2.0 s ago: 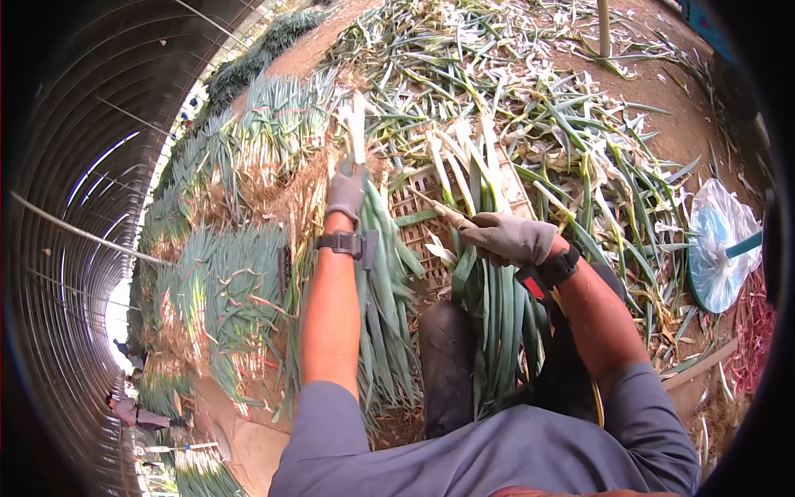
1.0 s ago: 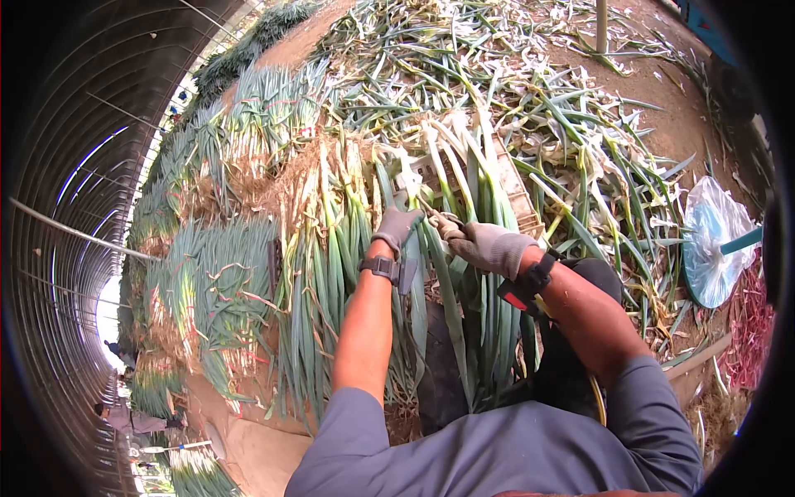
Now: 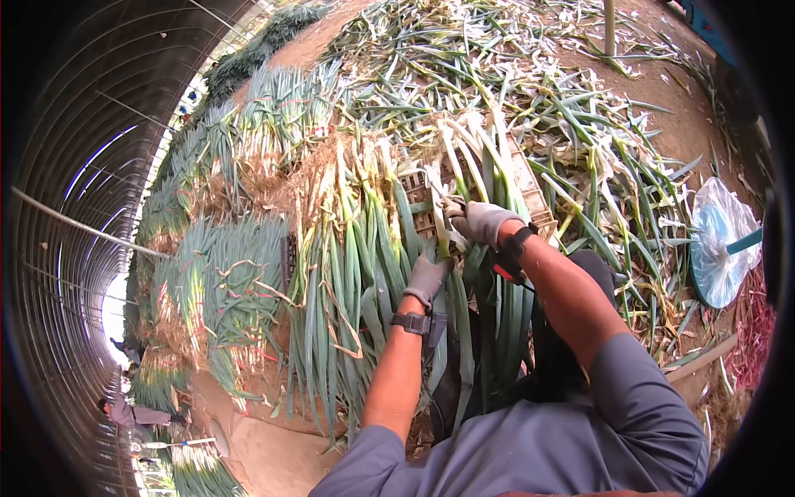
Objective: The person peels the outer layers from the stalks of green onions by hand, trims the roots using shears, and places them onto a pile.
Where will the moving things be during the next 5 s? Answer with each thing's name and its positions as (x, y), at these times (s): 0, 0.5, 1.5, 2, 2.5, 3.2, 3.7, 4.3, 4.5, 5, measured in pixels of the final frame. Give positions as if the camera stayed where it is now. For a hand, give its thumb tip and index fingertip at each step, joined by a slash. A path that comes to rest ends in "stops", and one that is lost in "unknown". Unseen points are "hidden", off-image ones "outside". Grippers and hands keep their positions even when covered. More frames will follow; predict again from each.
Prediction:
hand-held trimming tool: (453, 207) (483, 167) (462, 209) (474, 189) (475, 233) (472, 225) (474, 227) (451, 211) (445, 215) (435, 219)
green onion: (447, 258) (436, 193) (483, 205) hidden hidden hidden hidden hidden hidden hidden
green onion: hidden hidden (406, 215) (403, 174) (458, 229) (454, 232) (458, 231) (427, 245) (428, 261) (420, 278)
left hand: (451, 257)/(446, 239) (428, 176)/(412, 154) (415, 228)/(398, 225) (398, 152)/(396, 157) (441, 227)/(430, 216) (452, 213)/(432, 217) (455, 218)/(437, 222) (421, 235)/(426, 231) (428, 259)/(425, 244) (415, 276)/(427, 272)
right hand: (452, 213)/(469, 222) (484, 171)/(488, 193) (475, 224)/(489, 235) (483, 207)/(493, 220) (486, 249)/(501, 250) (482, 242)/(501, 245) (482, 239)/(500, 246) (450, 217)/(465, 230) (447, 225)/(458, 232) (431, 224)/(438, 227)

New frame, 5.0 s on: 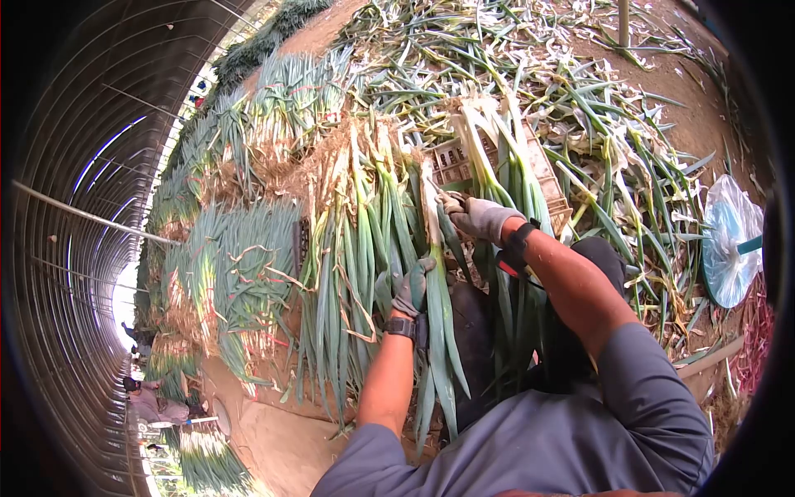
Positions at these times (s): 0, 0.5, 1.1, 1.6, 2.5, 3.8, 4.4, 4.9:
hand-held trimming tool: (451, 203) (480, 190) (515, 166) (499, 164) (487, 181) (471, 216) (465, 235) (456, 207)
green onion: (436, 261) (437, 205) (512, 188) (504, 191) stops
green onion: hidden hidden hidden hidden (369, 204) (449, 221) (436, 234) (427, 214)
left hand: (429, 261)/(441, 256) (432, 191)/(449, 196) (513, 183)/(501, 174) (453, 193)/(409, 182) (380, 196)/(371, 197) (457, 219)/(444, 208) (451, 233)/(427, 212) (438, 213)/(426, 208)
right hand: (447, 207)/(453, 211) (491, 209)/(498, 219) (521, 177)/(531, 198) (515, 181)/(523, 199) (500, 196)/(508, 210) (476, 227)/(499, 239) (473, 249)/(497, 257) (467, 224)/(485, 233)

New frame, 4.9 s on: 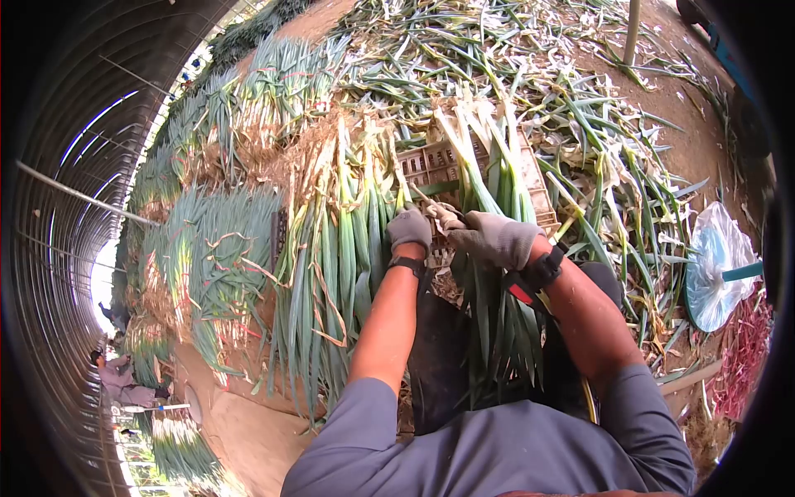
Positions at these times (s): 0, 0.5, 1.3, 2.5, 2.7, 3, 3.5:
hand-held trimming tool: (442, 215) (439, 220) (424, 254) (502, 158) (499, 154) (484, 163) (474, 176)
green onion: (410, 217) (427, 228) (404, 297) (436, 203) (461, 185) (471, 201) (480, 210)
left hand: (421, 215)/(409, 209) (432, 220)/(427, 206) (433, 276)/(427, 261) (451, 170)/(438, 133) (468, 166)/(453, 142) (480, 188)/(471, 173) (411, 217)/(402, 220)
right hand: (452, 234)/(470, 244) (440, 236)/(459, 249) (421, 262)/(450, 269) (510, 172)/(497, 191) (516, 175)/(501, 191) (503, 181)/(494, 208) (490, 196)/(493, 223)

